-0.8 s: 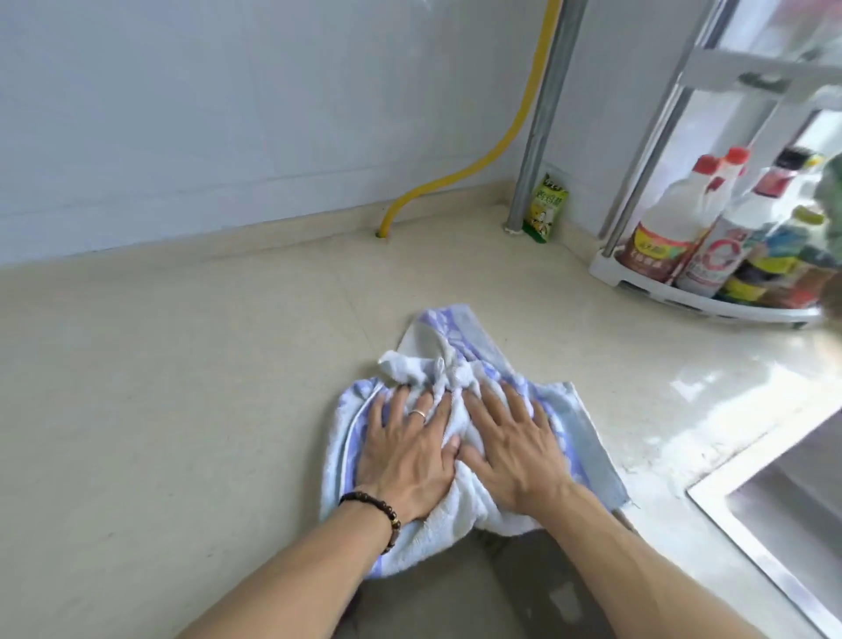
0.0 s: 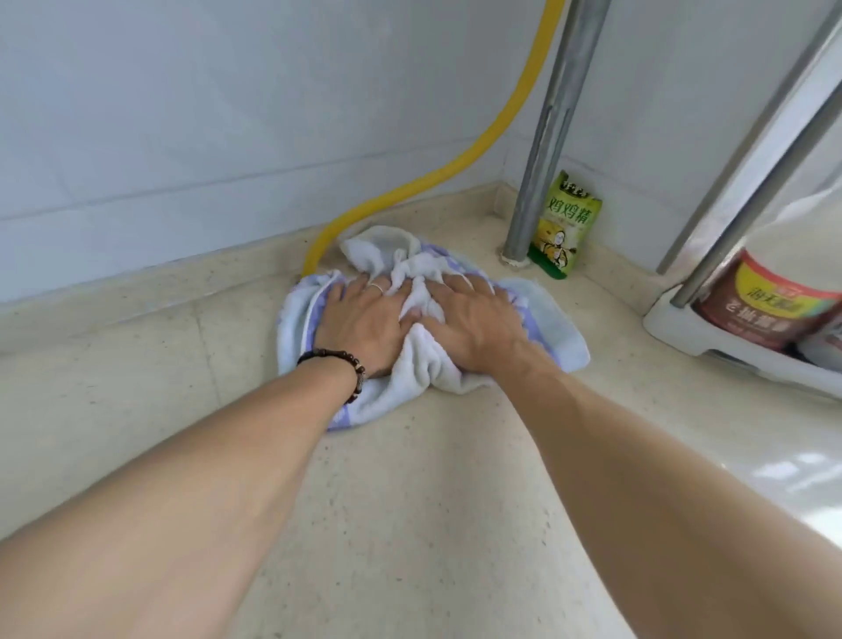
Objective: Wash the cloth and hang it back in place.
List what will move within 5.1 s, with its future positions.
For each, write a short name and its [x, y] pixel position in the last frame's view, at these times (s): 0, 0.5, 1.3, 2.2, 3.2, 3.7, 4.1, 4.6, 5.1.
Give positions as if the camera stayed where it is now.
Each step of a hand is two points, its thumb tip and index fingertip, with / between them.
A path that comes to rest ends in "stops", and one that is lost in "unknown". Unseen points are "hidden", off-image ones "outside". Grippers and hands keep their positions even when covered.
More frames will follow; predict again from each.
white and purple cloth: [424, 323] outside [571, 389] outside hidden hidden hidden hidden hidden
left hand: [416, 310]/[412, 276] outside [572, 374]/[565, 342] outside unknown
right hand: [404, 310]/[423, 276] outside [575, 393]/[585, 344] outside unknown

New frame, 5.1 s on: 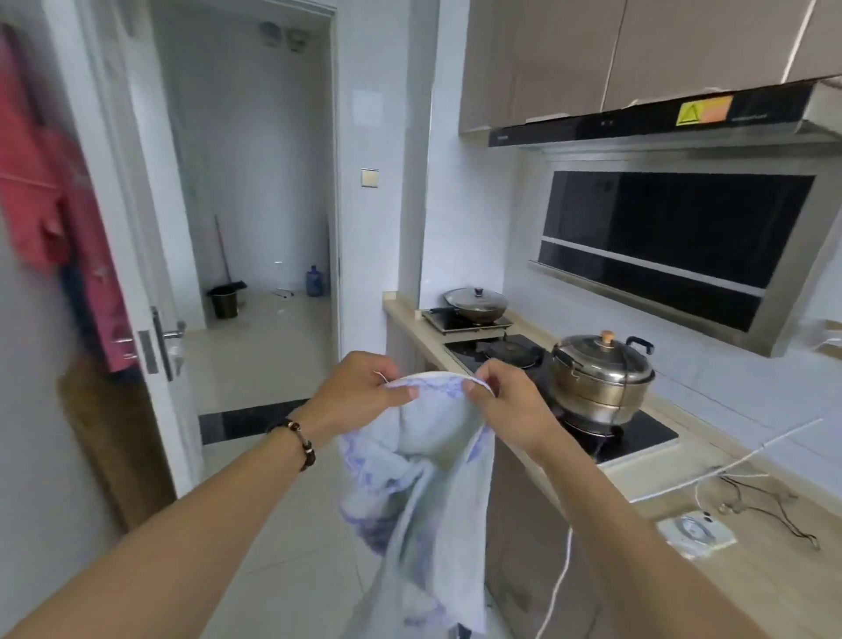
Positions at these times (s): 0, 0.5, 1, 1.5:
white and purple cloth: [421, 501] [233, 350] [30, 229] outside
left hand: [417, 393]/[399, 399] [209, 293]/[199, 297] outside outside
right hand: [465, 384]/[479, 398] [209, 285]/[214, 279] [28, 160]/[23, 149] outside

